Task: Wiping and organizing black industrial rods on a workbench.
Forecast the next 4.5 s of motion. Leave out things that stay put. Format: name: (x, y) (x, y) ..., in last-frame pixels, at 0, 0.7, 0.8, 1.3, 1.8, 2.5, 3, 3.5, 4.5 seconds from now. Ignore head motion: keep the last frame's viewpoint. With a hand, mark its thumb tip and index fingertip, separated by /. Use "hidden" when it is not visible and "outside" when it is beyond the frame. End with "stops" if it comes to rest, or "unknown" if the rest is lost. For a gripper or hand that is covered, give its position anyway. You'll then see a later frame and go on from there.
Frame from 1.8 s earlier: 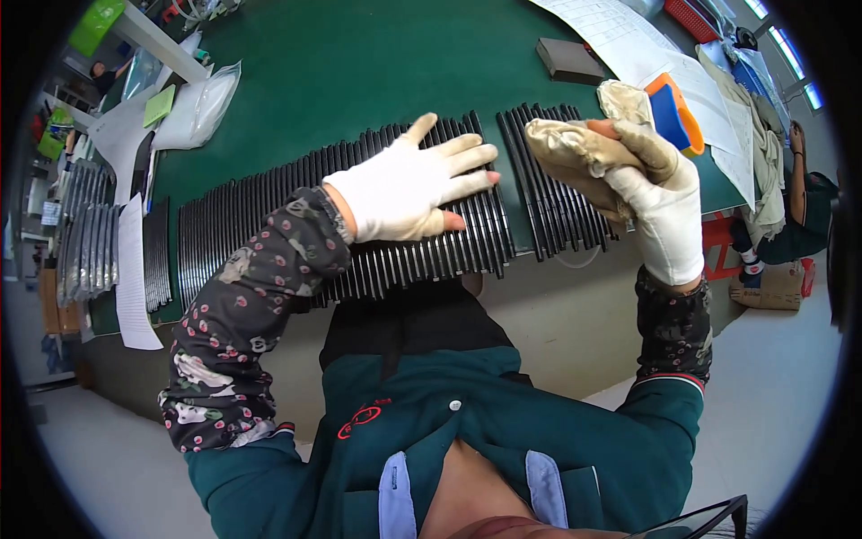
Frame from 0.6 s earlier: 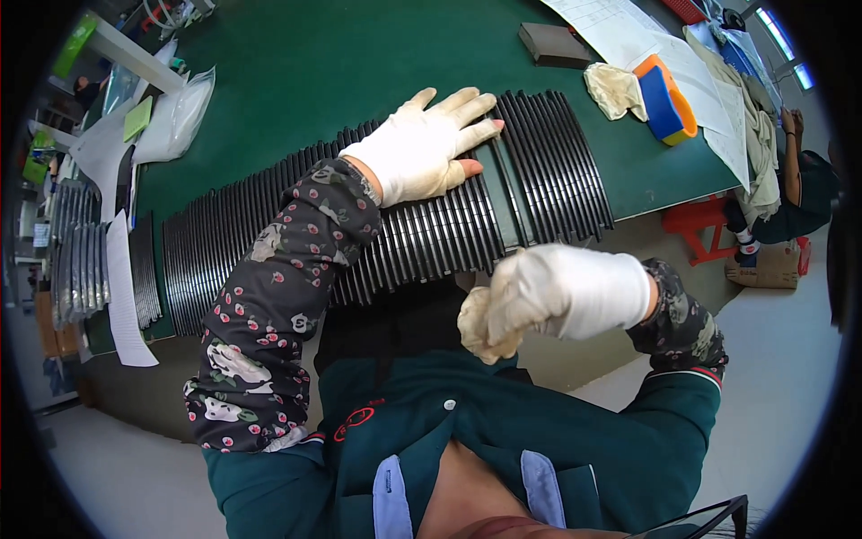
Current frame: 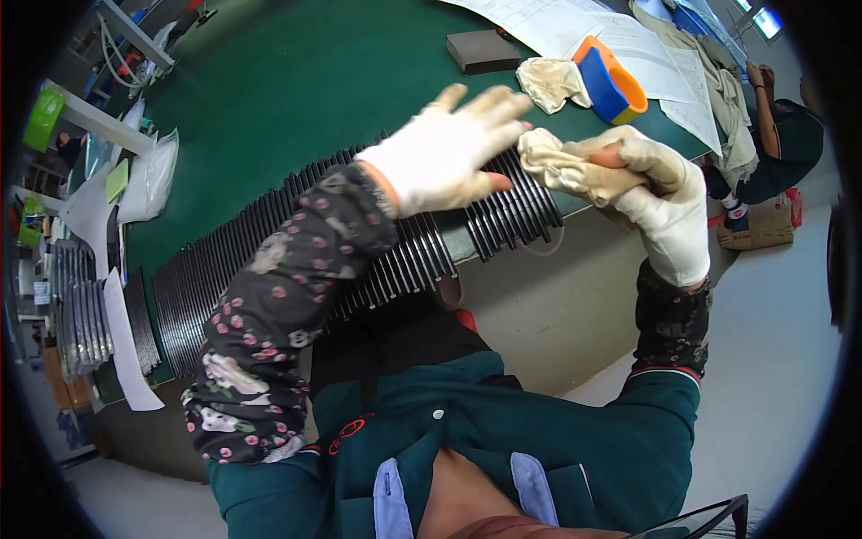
stained beige cloth: (568, 167) (470, 188) (497, 261) (507, 259) (404, 212) (447, 346) (501, 319) (509, 125) (571, 274)
left hand: (499, 179)/(524, 127) (482, 163)/(502, 124) (483, 166)/(500, 133) (472, 163)/(488, 130) (461, 168)/(479, 133) (474, 172)/(489, 138) unknown
right hand: (603, 195)/(594, 158) (491, 207)/(469, 203) (513, 285)/(499, 290) (533, 260)/(521, 263) (432, 232)/(412, 230) (453, 378)/(438, 368) (506, 323)/(478, 311) (535, 150)/(514, 128) (581, 286)/(569, 280)

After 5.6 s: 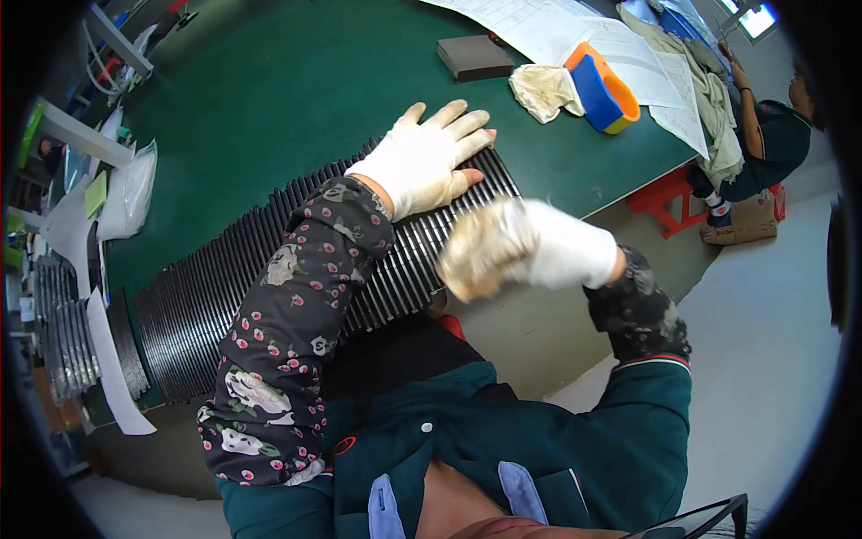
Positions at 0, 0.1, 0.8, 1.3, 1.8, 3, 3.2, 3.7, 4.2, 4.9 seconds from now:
stained beige cloth: (478, 252) (505, 320) (571, 166) (483, 179) (430, 148) (284, 252) (282, 156) (318, 92) stops
off-white cloth: (544, 90) (544, 90) (544, 90) (544, 90) (544, 90) (544, 90) (544, 90) (531, 89) (485, 105) (266, 279)
left hand: (470, 175)/(487, 132) (470, 176)/(486, 133) (498, 272)/(531, 207) (483, 320)/(527, 259) (476, 299)/(524, 254) (446, 339)/(471, 304) (453, 319)/(470, 295) (410, 405)/(447, 368) (326, 417)/(312, 405) (202, 431)/(177, 420)
right hand: (494, 295)/(480, 295) (522, 346)/(510, 356) (588, 183)/(586, 163) (493, 215)/(466, 188) (433, 182)/(405, 163) (254, 327)/(218, 299) (234, 186)/(236, 172) (522, 66)/(530, 62) (445, 126)/(443, 111) (231, 384)/(183, 353)

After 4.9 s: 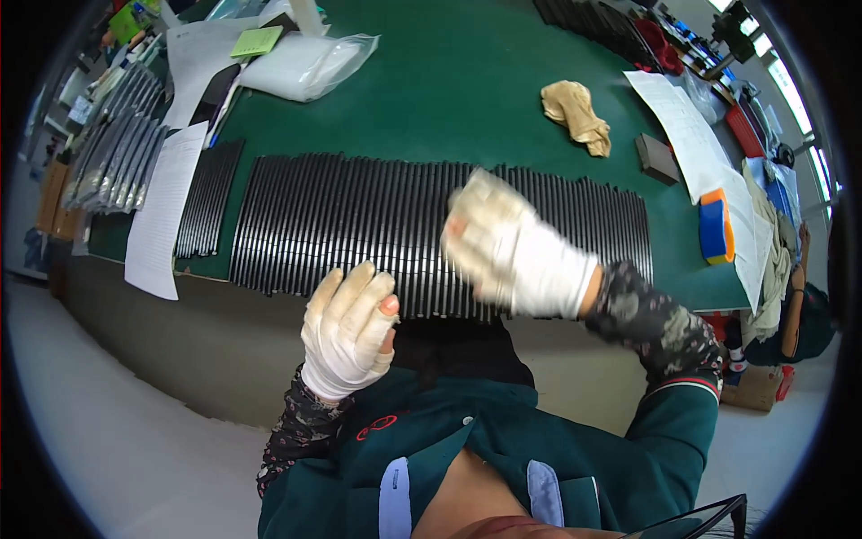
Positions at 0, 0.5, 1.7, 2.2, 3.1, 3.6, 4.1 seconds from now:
off-white cloth: (474, 222) (382, 177) (251, 252) (246, 213) (277, 201) (318, 170) (329, 167)
left hand: (392, 322)/(398, 294) (208, 287)/(188, 260) (157, 312)/(151, 250) (153, 317)/(142, 254) (164, 308)/(150, 249) (180, 297)/(160, 242) (194, 322)/(171, 253)
right hand: (477, 290)/(447, 231) (347, 210)/(336, 174) (219, 296)/(199, 267) (207, 264)/(196, 223) (241, 245)/(214, 220) (276, 191)/(263, 162) (292, 202)/(275, 161)

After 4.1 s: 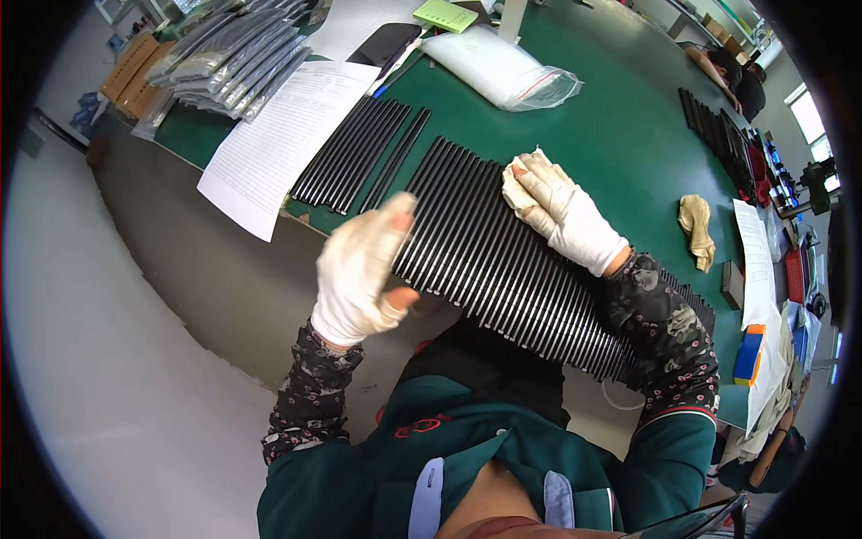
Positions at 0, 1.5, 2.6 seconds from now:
off-white cloth: (521, 185) (568, 183) (498, 319)
long row of black rods: (539, 269) (537, 270) (576, 282)
left hand: (421, 305)/(410, 209) (418, 293)/(409, 223) (473, 225)/(518, 198)
right hand: (522, 212)/(516, 164) (571, 197)/(563, 170) (518, 333)/(505, 324)

